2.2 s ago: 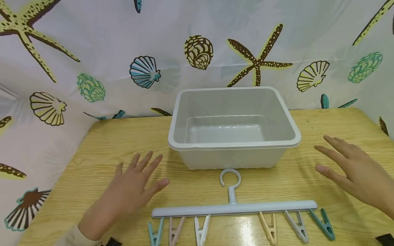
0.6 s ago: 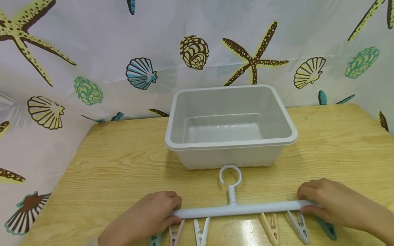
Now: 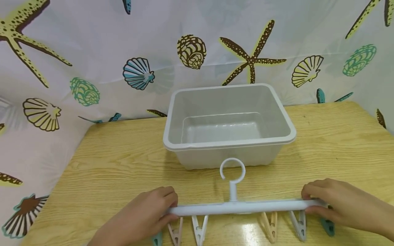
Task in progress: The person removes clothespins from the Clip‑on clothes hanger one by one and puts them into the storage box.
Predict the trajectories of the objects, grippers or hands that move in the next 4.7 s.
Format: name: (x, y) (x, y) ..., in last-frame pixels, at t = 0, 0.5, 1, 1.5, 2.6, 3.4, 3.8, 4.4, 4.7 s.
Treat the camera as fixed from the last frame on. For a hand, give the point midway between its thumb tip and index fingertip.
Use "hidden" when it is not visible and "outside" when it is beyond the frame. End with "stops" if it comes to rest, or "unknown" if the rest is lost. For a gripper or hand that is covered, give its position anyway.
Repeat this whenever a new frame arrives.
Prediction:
pale blue clip-on clothes hanger: (234, 207) (228, 187) (225, 165) (225, 161) (207, 163) (203, 165) (208, 165) (197, 147) (198, 149)
dark teal clothespin: (329, 227) (306, 197) (311, 176) (301, 171) (310, 173) (335, 163) (348, 165) (327, 154) (325, 154)
light gray clothespin: (300, 225) (282, 193) (281, 172) (275, 168) hidden (274, 169) (287, 176) (267, 156) (264, 160)
pale yellow clothespin: (270, 227) (254, 194) (251, 181) (248, 168) (242, 175) (241, 175) (248, 178) (235, 160) (234, 161)
left hand: (169, 205) (162, 184) (182, 162) (194, 164) (180, 166) (174, 172) (178, 171) (169, 156) (172, 155)
right hand: (282, 200) (284, 182) (294, 161) (286, 153) (284, 169) (299, 159) (313, 163) (300, 150) (297, 148)

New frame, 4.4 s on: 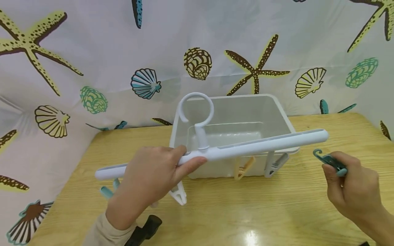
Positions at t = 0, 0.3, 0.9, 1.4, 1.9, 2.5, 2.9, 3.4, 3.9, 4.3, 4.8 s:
pale blue clip-on clothes hanger: (206, 154) (206, 156) (215, 168) (218, 169) (222, 170) (220, 168) (223, 170) (231, 171) (227, 169) (224, 168) (222, 167)
dark teal clothespin: (333, 163) (331, 163) (337, 163) (342, 160) (331, 157) (329, 139) (313, 123) (295, 118) (287, 108) (277, 111) (276, 119)
light gray clothespin: (275, 165) (272, 168) (276, 182) (276, 182) (277, 182) (274, 178) (275, 178) (288, 178) (283, 181) (279, 180) (276, 176)
pale yellow clothespin: (243, 168) (242, 169) (248, 181) (249, 180) (252, 182) (251, 179) (252, 180) (264, 179) (257, 181) (254, 180) (250, 178)
left hand: (178, 163) (180, 163) (188, 168) (191, 170) (194, 170) (192, 170) (195, 170) (198, 169) (196, 164) (193, 166) (192, 167)
right hand: (307, 159) (304, 157) (308, 158) (313, 154) (302, 151) (304, 136) (293, 124) (279, 117) (267, 112) (258, 113) (253, 119)

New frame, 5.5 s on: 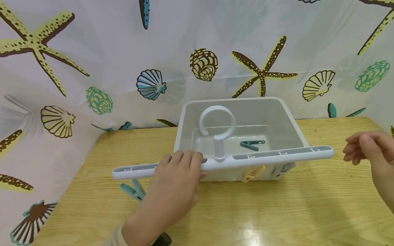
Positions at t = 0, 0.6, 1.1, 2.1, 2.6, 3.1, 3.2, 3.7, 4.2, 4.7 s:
pale blue clip-on clothes hanger: (220, 163) (223, 164) (225, 166) (228, 176) (224, 172) (219, 161) (218, 160) (215, 158) (220, 165) (223, 169)
light gray clothespin: (284, 169) (286, 173) (289, 181) (305, 180) (316, 179) (319, 171) (323, 171) (309, 172) (304, 169) (301, 163)
pale yellow clothespin: (252, 173) (255, 176) (256, 177) (268, 187) (260, 183) (254, 175) (254, 175) (248, 174) (251, 182) (253, 187)
left hand: (191, 162) (192, 164) (194, 164) (198, 179) (194, 175) (191, 166) (190, 164) (187, 162) (193, 167) (196, 169)
right hand: (322, 139) (273, 169) (268, 174) unknown

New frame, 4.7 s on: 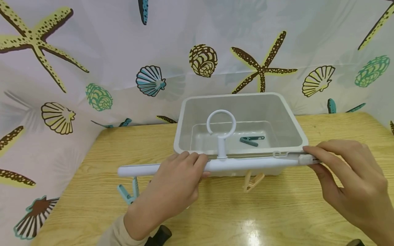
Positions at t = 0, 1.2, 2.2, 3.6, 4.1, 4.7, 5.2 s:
light gray clothespin: (299, 158) (287, 131) (275, 123) (261, 114) hidden hidden hidden
right hand: (288, 153) (274, 130) (262, 124) (245, 115) (250, 117) (260, 126) (275, 148)

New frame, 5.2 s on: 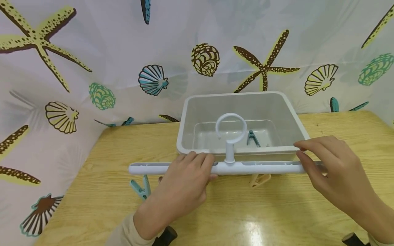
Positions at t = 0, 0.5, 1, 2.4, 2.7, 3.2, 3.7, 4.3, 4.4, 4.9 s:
pale blue clip-on clothes hanger: (230, 168) (232, 170) (233, 169) (234, 172) (234, 174) (230, 171) (235, 176) (236, 173) stops
pale yellow clothespin: (259, 180) (262, 184) (264, 183) (263, 187) (265, 191) (271, 188) (276, 187) (282, 186) (283, 185) (282, 179)
left hand: (201, 166) (201, 168) (203, 169) (204, 170) (205, 170) (201, 167) (205, 174) (206, 176) (205, 176) (205, 180)

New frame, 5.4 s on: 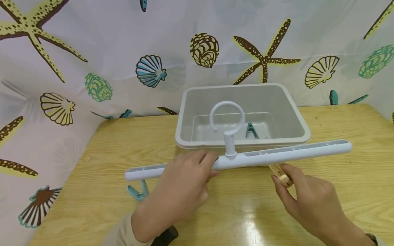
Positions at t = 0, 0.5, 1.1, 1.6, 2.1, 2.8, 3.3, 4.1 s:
pale yellow clothespin: (281, 175) (276, 174) (276, 177) (278, 177) (283, 176) (297, 169) (309, 158) (309, 132)
right hand: (259, 169) (258, 170) (258, 176) (261, 179) (262, 176) (273, 166) (285, 159) (285, 134)

